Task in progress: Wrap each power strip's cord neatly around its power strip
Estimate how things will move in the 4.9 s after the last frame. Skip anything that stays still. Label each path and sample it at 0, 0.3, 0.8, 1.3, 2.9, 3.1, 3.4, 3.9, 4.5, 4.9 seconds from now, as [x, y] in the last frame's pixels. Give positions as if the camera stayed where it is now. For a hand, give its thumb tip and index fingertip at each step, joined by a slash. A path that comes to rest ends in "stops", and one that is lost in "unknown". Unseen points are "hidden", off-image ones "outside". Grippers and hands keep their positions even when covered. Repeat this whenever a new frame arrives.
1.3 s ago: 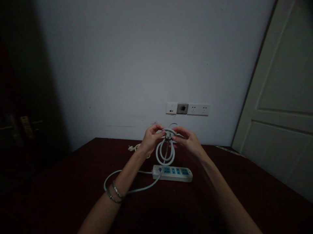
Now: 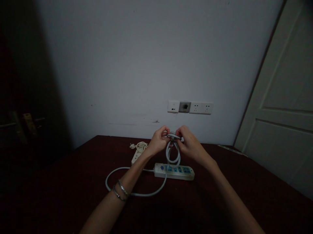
left hand: [173, 140]/[169, 135] [171, 140]/[170, 137] [173, 132]/[168, 135] [175, 139]/[167, 131] [186, 167]/[190, 163] [185, 167]/[191, 159] [183, 146]/[183, 149] [179, 138]/[186, 147] [188, 155]/[190, 165] [190, 157]/[194, 173]
right hand: [178, 140]/[177, 138] [178, 140]/[177, 140] [175, 137]/[176, 136] [175, 137]/[175, 135] [189, 125]/[189, 129] unknown

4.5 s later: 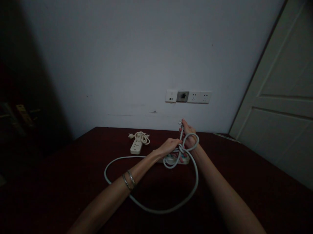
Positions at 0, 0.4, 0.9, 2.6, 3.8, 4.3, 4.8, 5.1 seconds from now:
white power strip with blue sockets and cord: [172, 159] [173, 159] [171, 158] [176, 161] [170, 161] [171, 163] [170, 164] [169, 165]
left hand: [183, 142]/[185, 150] [185, 143]/[188, 156] [184, 147]/[183, 151] [178, 148]/[175, 145] [179, 144]/[172, 143] [184, 152]/[181, 149] [173, 151]/[165, 151] [164, 141]/[159, 147]
right hand: [182, 119]/[183, 127] [183, 116]/[184, 123] [183, 114]/[182, 120] [182, 111]/[178, 112] unknown

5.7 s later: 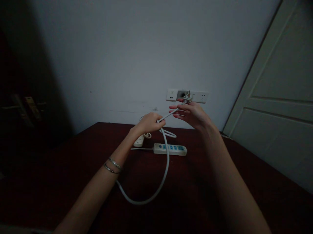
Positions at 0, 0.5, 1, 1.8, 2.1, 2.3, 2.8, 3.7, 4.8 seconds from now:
white power strip with blue sockets and cord: [170, 150] [170, 145] [171, 143] [174, 146] [172, 146] stops
left hand: [164, 122]/[158, 128] [164, 129]/[159, 133] [167, 121]/[168, 117] [132, 190]/[137, 176] [122, 184]/[121, 182] [113, 167]/[111, 166] [117, 173]/[132, 150] [131, 157]/[134, 145] [135, 139]/[136, 141]
right hand: [177, 106]/[178, 100] [174, 114]/[174, 110] [185, 106]/[186, 108] [191, 104]/[193, 104] [184, 106]/[187, 107] [178, 110]/[181, 110] [168, 116]/[170, 116] [166, 119]/[168, 118] [178, 117]/[179, 117]

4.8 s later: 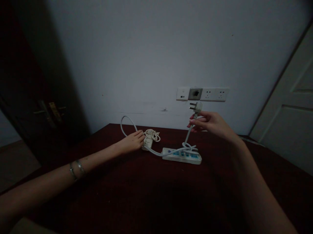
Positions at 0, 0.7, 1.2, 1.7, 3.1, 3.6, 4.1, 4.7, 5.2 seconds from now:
left hand: [142, 143]/[143, 144] [160, 148]/[158, 159] [158, 146]/[167, 154] [158, 146]/[163, 144] [164, 141]/[162, 139] [159, 136]/[158, 138] unknown
right hand: [189, 122]/[191, 120] [172, 112]/[172, 111] [167, 109]/[168, 109] [178, 111]/[180, 112] [175, 96]/[177, 97] [159, 123]/[160, 120] [158, 163]/[157, 167] [171, 154]/[170, 152] [174, 149]/[173, 149]

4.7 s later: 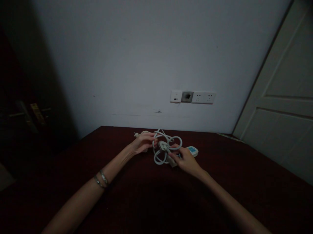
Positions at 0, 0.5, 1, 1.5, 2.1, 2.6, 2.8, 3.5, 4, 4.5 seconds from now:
left hand: [155, 139]/[159, 139] [160, 141]/[163, 137] [157, 143]/[161, 138] [160, 143]/[162, 136] [159, 146]/[159, 140] [159, 143]/[159, 138] [162, 143]/[161, 138] [160, 134]/[153, 122] [167, 127]/[161, 113] [171, 130]/[163, 117]
right hand: [169, 154]/[168, 152] [172, 149]/[171, 149] [171, 148]/[169, 150] [166, 144]/[165, 145] [158, 147]/[157, 145] [161, 140]/[159, 144] [165, 138]/[164, 143] [160, 143]/[161, 141] [162, 144]/[162, 141] [168, 129]/[166, 130]

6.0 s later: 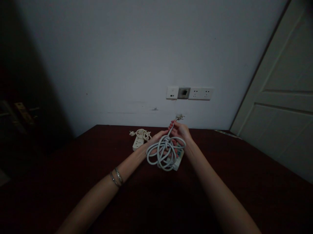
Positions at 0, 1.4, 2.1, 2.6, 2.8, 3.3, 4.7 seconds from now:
left hand: [169, 132]/[176, 140] [168, 146]/[175, 137] [170, 142]/[175, 140] [170, 158]/[177, 153] [178, 147]/[171, 149] [183, 149]/[182, 158] [151, 220]/[141, 219]
right hand: [174, 122]/[174, 122] [178, 112]/[180, 117] [178, 116]/[181, 122] [182, 115]/[184, 122] [187, 113]/[187, 121] [206, 109]/[203, 118] unknown

